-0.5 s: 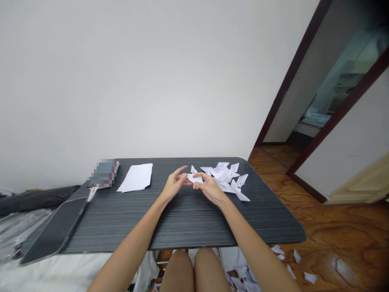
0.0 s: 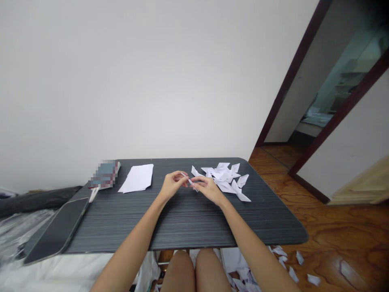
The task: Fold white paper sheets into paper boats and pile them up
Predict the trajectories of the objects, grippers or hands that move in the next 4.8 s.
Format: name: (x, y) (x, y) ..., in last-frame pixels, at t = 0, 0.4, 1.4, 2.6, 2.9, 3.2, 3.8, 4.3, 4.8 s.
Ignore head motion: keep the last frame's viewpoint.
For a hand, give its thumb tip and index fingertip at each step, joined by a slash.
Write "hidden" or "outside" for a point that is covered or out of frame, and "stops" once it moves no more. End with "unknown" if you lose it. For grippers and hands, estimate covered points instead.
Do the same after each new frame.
white folded paper sheet: (193, 184) (188, 182) (189, 197) (191, 191) stops
left hand: (188, 178)/(189, 176) (185, 178)/(188, 178) (192, 189)/(190, 186) (190, 194)/(192, 195) (186, 194)/(190, 196) (184, 188)/(183, 192) (183, 194)/(189, 196) (183, 191)/(182, 188) (182, 189)/(183, 187)
right hand: (193, 185)/(190, 181) (196, 181)/(192, 180) (193, 190)/(189, 184) (194, 193)/(190, 195) (194, 194)/(190, 195) (196, 190)/(196, 192) (199, 196)/(191, 195) (196, 190)/(196, 187) (195, 189)/(195, 188)

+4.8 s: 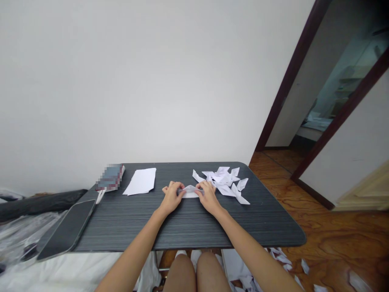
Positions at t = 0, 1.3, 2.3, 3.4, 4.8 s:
white folded paper sheet: (190, 192) (191, 192) (189, 186) (189, 191) (191, 180)
left hand: (184, 191)/(185, 190) (182, 193)/(185, 194) (183, 185)/(186, 188) (180, 188)/(183, 188) (181, 184)/(181, 183)
right hand: (197, 191)/(196, 190) (204, 195)/(197, 196) (195, 187)/(194, 186) (200, 191)/(194, 187) (199, 182)/(201, 183)

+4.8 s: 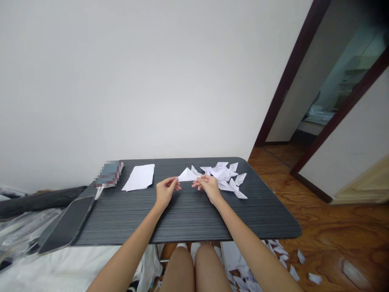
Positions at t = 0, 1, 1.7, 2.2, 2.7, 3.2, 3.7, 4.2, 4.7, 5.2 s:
white folded paper sheet: (188, 176) (188, 184) (189, 182) (193, 189) (193, 188) (193, 187) (196, 183) (193, 182) (191, 181) (189, 185)
left hand: (178, 179)/(179, 178) (178, 184)/(177, 189) (186, 184)/(185, 186) (192, 188)/(190, 195) (193, 189)/(195, 190) (190, 187)/(195, 181) (192, 187)/(196, 181) (189, 184)/(192, 177) (186, 183)/(189, 178) (191, 186)/(187, 177)
right hand: (196, 178)/(198, 178) (198, 179)/(201, 183) (197, 178)/(196, 178) (193, 184)/(189, 179) (192, 185)/(194, 185) (196, 185)/(194, 183) (195, 183)/(196, 182) (196, 183)/(194, 175) (198, 179)/(194, 178) (193, 181)/(193, 181)

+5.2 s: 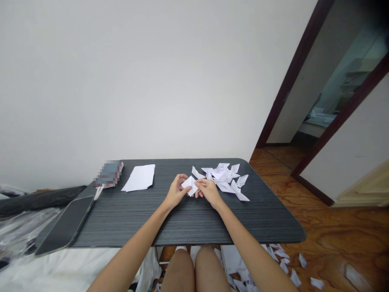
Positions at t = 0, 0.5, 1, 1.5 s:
white folded paper sheet: (190, 186) (193, 189) (197, 189) (196, 193)
left hand: (192, 187)/(188, 178) (195, 191)/(192, 179) (195, 197)/(200, 190) (193, 198)/(197, 197)
right hand: (195, 182)/(194, 182) (195, 183)/(194, 185) (198, 180)/(196, 183) (200, 190)/(194, 187)

